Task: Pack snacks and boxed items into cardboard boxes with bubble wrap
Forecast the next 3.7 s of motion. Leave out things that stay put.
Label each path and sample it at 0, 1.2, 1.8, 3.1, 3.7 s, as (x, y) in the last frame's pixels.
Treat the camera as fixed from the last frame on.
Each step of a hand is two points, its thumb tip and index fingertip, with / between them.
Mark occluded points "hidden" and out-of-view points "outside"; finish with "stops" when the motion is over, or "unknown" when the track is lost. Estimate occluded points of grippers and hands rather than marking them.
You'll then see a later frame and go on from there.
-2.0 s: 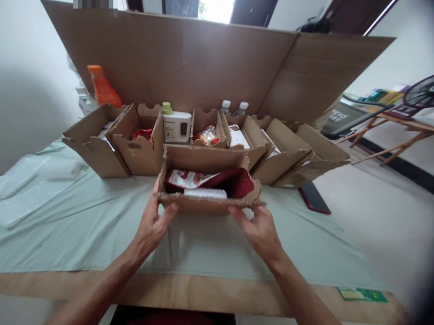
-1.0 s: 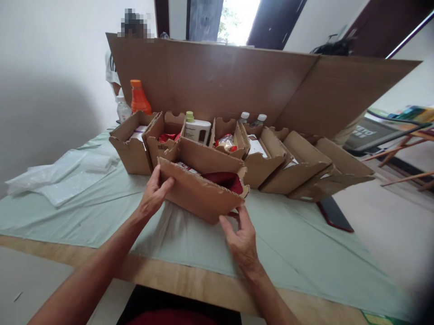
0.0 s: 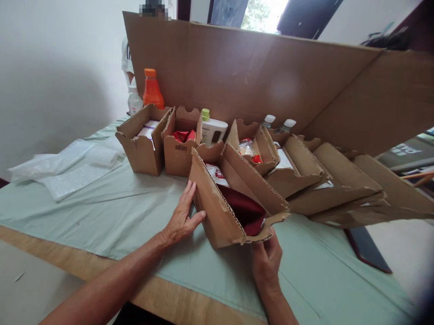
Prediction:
cardboard box with maroon snack packet: (234, 199) (219, 190) (206, 175) (211, 147) (211, 147)
cardboard box with bright red snack bags: (182, 142) (182, 142) (182, 142) (182, 142) (167, 143)
left hand: (204, 213)/(197, 183) (192, 191)/(196, 175) (184, 199)/(188, 178) (194, 205)/(194, 189) (158, 258)/(166, 249)
right hand: (251, 230)/(251, 224) (224, 230)/(226, 231) (210, 211)/(215, 210) (218, 203)/(213, 196) (179, 151)/(174, 153)

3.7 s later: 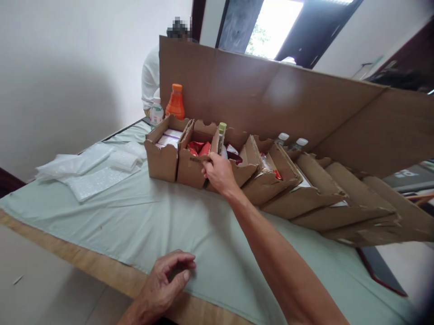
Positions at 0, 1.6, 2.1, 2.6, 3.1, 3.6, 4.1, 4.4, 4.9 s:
cardboard box with bright red snack bags: (197, 155) hidden (270, 207) stops
long bubble wrap strip: (124, 160) (124, 160) (127, 156) (158, 243) outside (266, 281) (256, 270) (257, 271) (249, 274)
left hand: (187, 270)/(193, 260) (186, 253)/(194, 244) (131, 158)/(130, 154) (157, 200)/(153, 202) (245, 305)/(246, 311) (207, 248)/(203, 240) (238, 298)/(244, 265) (212, 276)/(224, 250) (208, 246)/(208, 238)

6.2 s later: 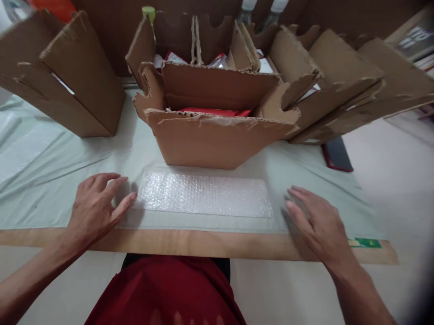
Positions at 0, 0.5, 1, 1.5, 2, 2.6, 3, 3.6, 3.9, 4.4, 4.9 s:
long bubble wrap strip: (203, 195) (207, 205) (141, 204) (129, 196) (135, 187) (136, 178) (138, 177) (136, 184) (134, 190) (130, 191) (126, 195)
left hand: (136, 195)/(132, 183) (130, 188)/(130, 190) (128, 150)/(132, 130) (123, 245)/(129, 224) (129, 225)/(129, 201) (125, 215)/(129, 207) (126, 219)/(127, 203) (129, 220)/(127, 202) (125, 211)/(127, 198) (122, 210)/(125, 199) (102, 220)/(101, 201)
right hand: (285, 203)/(280, 191) (253, 213)/(256, 205) (148, 259)/(140, 245) (152, 255)/(155, 232) (152, 238)/(137, 230) (153, 213)/(145, 206) (157, 211)/(146, 209) (153, 214)/(144, 208) (153, 215)/(148, 205) (147, 203)/(145, 192) (143, 200)/(139, 192)

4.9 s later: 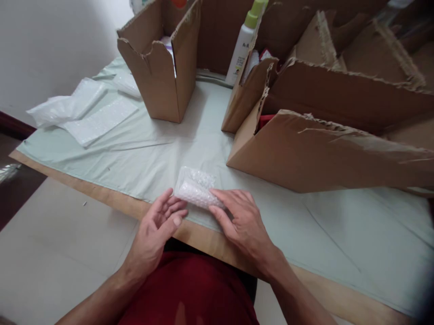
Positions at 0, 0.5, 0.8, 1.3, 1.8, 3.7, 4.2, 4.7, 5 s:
cardboard box with bright red snack bags: (329, 131) (329, 131) (329, 131) (329, 131) (315, 151) (340, 137) (357, 166) (339, 130) (253, 181)
long bubble wrap strip: (197, 190) (211, 228) (233, 242) (316, 268) hidden (280, 130) (280, 153) (244, 123) (195, 165)
left hand: (176, 209)/(170, 187) (215, 227)/(206, 195) (237, 258)/(223, 206) (251, 234)/(273, 186) (256, 159)/(279, 155) (251, 151)/(233, 102) (306, 183)/(273, 160) (258, 180)/(221, 141) (196, 186)/(187, 162)
right hand: (211, 200)/(207, 190) (234, 235)/(231, 225) (240, 239)/(235, 220) (330, 263)/(328, 252) unknown

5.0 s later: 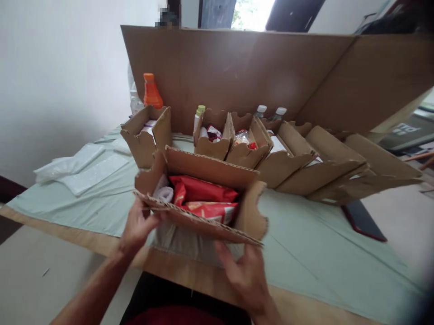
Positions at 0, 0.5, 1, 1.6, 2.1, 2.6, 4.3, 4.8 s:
cardboard box with bright red snack bags: (200, 200) (177, 184) (189, 177) (177, 143) (180, 136) stops
cardboard box with white and purple cartons: (147, 134) (147, 134) (147, 134) (147, 134) (147, 134) (149, 134) (244, 171) (243, 174)
long bubble wrap strip: (163, 194) (151, 173) (170, 158) (181, 131) (184, 124) stops
left hand: (166, 210)/(161, 195) (154, 196)/(137, 177) unknown
right hand: (219, 243)/(230, 217) (207, 209)/(214, 190) (199, 210)/(201, 208) (195, 196)/(188, 187) (194, 195)/(187, 193) (193, 194)/(187, 194) (248, 212)/(255, 205) unknown

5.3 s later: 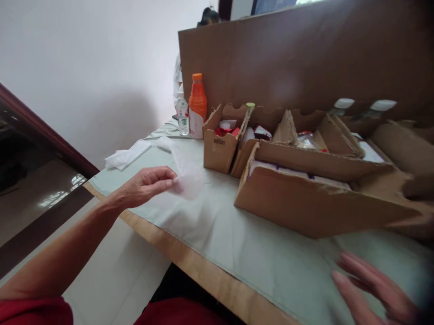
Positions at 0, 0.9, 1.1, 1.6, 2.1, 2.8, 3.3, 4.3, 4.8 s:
bubble wrap sheet: (190, 181) (270, 268) (265, 256) (258, 253) (266, 256) (274, 269) (364, 155) (309, 176) (320, 177)
left hand: (175, 181)/(174, 185) (225, 227)/(224, 223) (222, 217)/(226, 203) (242, 266)/(248, 232) (224, 227)/(224, 207) (227, 240)/(238, 241) (279, 152)/(275, 145) (279, 166)/(256, 173) unknown

